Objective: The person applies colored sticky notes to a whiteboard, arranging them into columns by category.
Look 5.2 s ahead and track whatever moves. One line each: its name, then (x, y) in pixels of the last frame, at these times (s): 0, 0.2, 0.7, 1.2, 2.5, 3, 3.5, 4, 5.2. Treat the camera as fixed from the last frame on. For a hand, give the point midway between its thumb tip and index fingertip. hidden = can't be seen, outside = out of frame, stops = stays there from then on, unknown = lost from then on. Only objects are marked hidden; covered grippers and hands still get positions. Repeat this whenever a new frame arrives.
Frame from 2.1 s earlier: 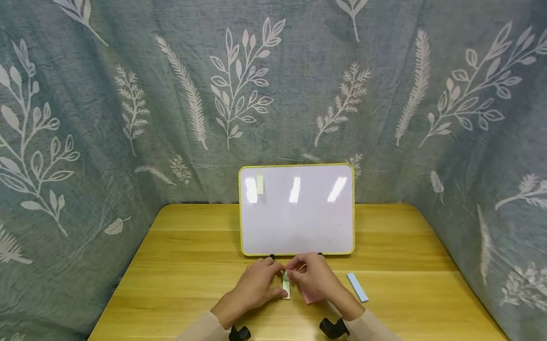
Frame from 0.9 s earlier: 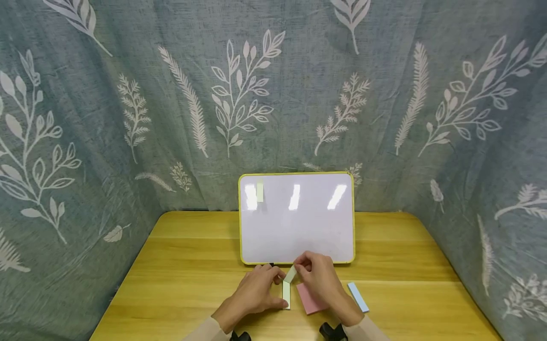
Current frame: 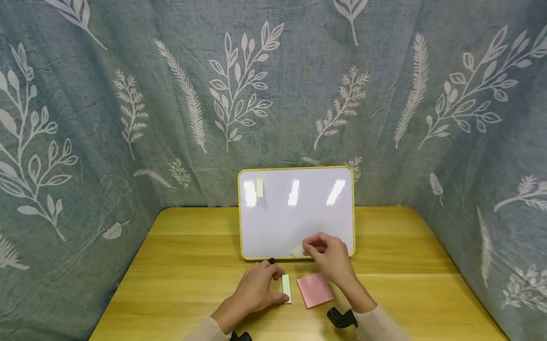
pale green sticky note strip: (297, 251) (295, 250) (286, 245) (281, 244) (270, 233) (266, 224) (261, 219) stops
left hand: (292, 282) (293, 275) (291, 250) (288, 242) (276, 227) (267, 217) (252, 203) (255, 197) (255, 195)
right hand: (308, 242) (307, 242) (301, 245) (293, 250) (280, 235) (274, 226) (268, 219) stops

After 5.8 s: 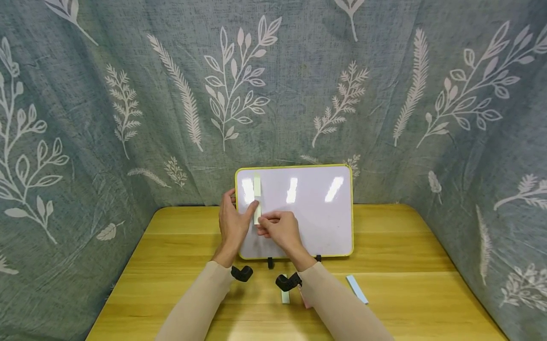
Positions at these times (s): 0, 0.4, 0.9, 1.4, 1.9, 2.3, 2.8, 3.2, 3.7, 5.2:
left hand: (253, 193) (254, 192) (255, 192) (253, 191) (254, 192) (252, 192) (250, 201) (249, 212) (259, 232) (288, 285)
right hand: (265, 216) (266, 216) (266, 216) (266, 217) (265, 217) (269, 220) (280, 228) (289, 236) (297, 248) (289, 286)

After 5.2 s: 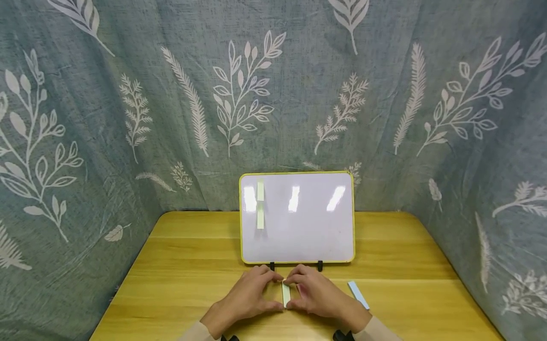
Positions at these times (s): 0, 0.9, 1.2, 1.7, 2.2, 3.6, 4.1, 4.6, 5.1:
right hand: (291, 290) (290, 291) (290, 291) (291, 289) (291, 285) (290, 280) stops

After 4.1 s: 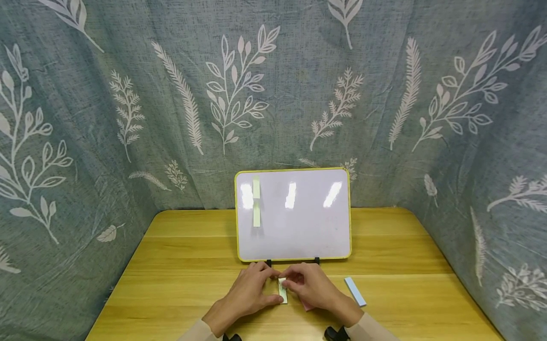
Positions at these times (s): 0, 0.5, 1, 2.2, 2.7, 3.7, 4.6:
pale green sticky note strip: (282, 283) (282, 282) (283, 281) (285, 273) (285, 270) (286, 267) (289, 256)
right hand: (287, 277) (287, 275) (288, 278) (291, 262) (293, 259) (295, 253) (299, 244)

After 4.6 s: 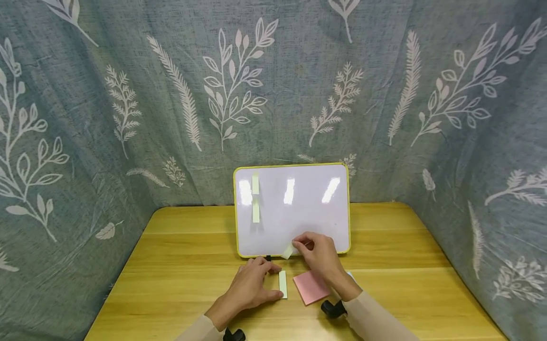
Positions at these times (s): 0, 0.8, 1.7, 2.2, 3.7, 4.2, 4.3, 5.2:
pale green sticky note strip: (288, 252) (284, 253) (280, 254) (280, 257) (262, 239) (258, 239) stops
left hand: (288, 279) (282, 249) (280, 251) (282, 251) (249, 221) stops
right hand: (299, 240) (295, 245) (288, 249) (289, 255) (270, 240) stops

